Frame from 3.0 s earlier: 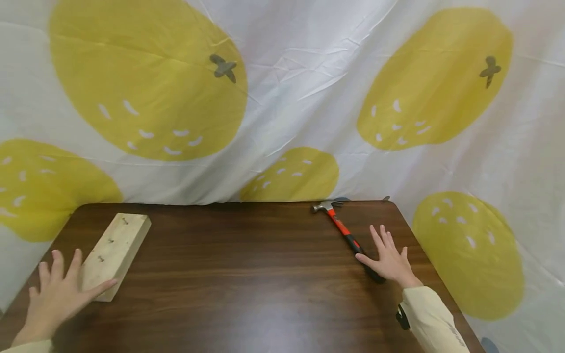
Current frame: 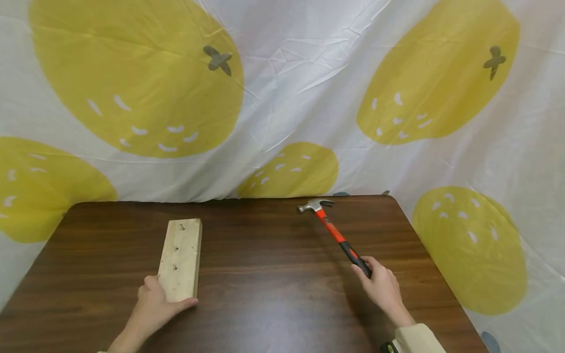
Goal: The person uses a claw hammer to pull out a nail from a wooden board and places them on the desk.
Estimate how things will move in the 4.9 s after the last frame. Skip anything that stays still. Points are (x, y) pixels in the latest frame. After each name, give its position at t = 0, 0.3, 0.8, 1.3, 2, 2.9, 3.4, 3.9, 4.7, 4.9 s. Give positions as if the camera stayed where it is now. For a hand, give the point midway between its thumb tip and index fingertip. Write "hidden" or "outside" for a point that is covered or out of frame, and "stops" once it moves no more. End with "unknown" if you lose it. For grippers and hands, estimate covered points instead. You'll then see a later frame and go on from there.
wooden board: hidden (198, 262) (221, 262) (240, 261) (251, 260) stops
red and black claw hammer: hidden (335, 239) (335, 239) (330, 239) (323, 239) (284, 267) (273, 283) (279, 281) (292, 268) (289, 257)
metal nail: hidden (199, 229) (223, 229) (240, 228) (250, 227) stops
metal nail: hidden (193, 250) (217, 251) (237, 250) (248, 247) stops
metal nail: hidden (192, 269) (217, 270) (238, 269) (248, 266) hidden hidden (249, 267) stops

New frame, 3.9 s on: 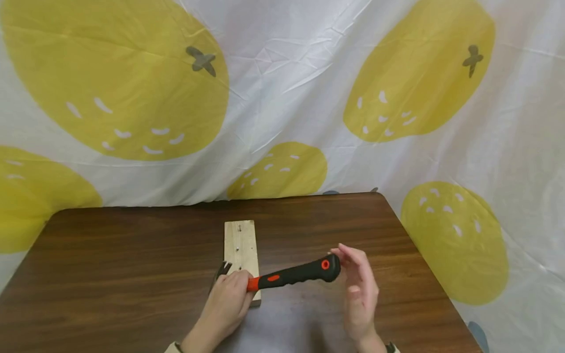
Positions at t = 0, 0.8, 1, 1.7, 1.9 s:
red and black claw hammer: (269, 280) (282, 267) (278, 256) (261, 220) (255, 214)
left hand: (260, 281) (276, 274) (248, 259) (240, 275) (240, 275)

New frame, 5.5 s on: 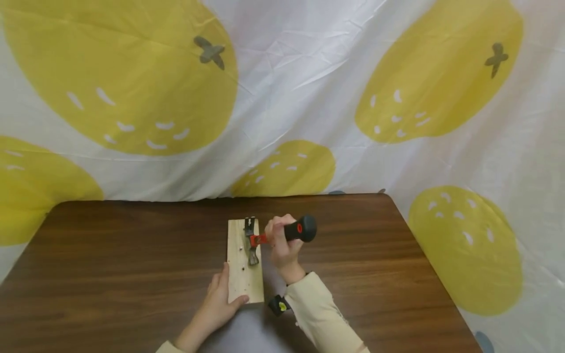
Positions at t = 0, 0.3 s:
right hand: (279, 224) (291, 224)

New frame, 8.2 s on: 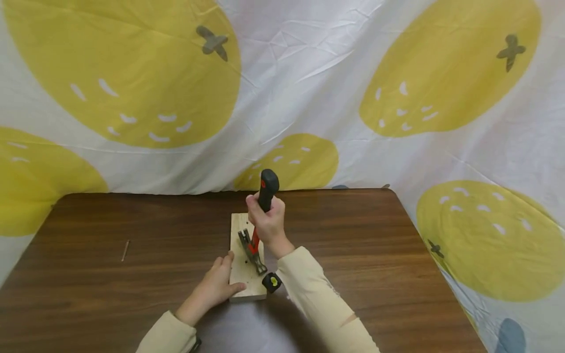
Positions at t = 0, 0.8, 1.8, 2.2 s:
red and black claw hammer: (260, 223) (270, 237) (281, 238) hidden
left hand: (244, 263) (243, 263) (250, 232) unknown
right hand: (254, 202) (272, 221) (291, 221) unknown

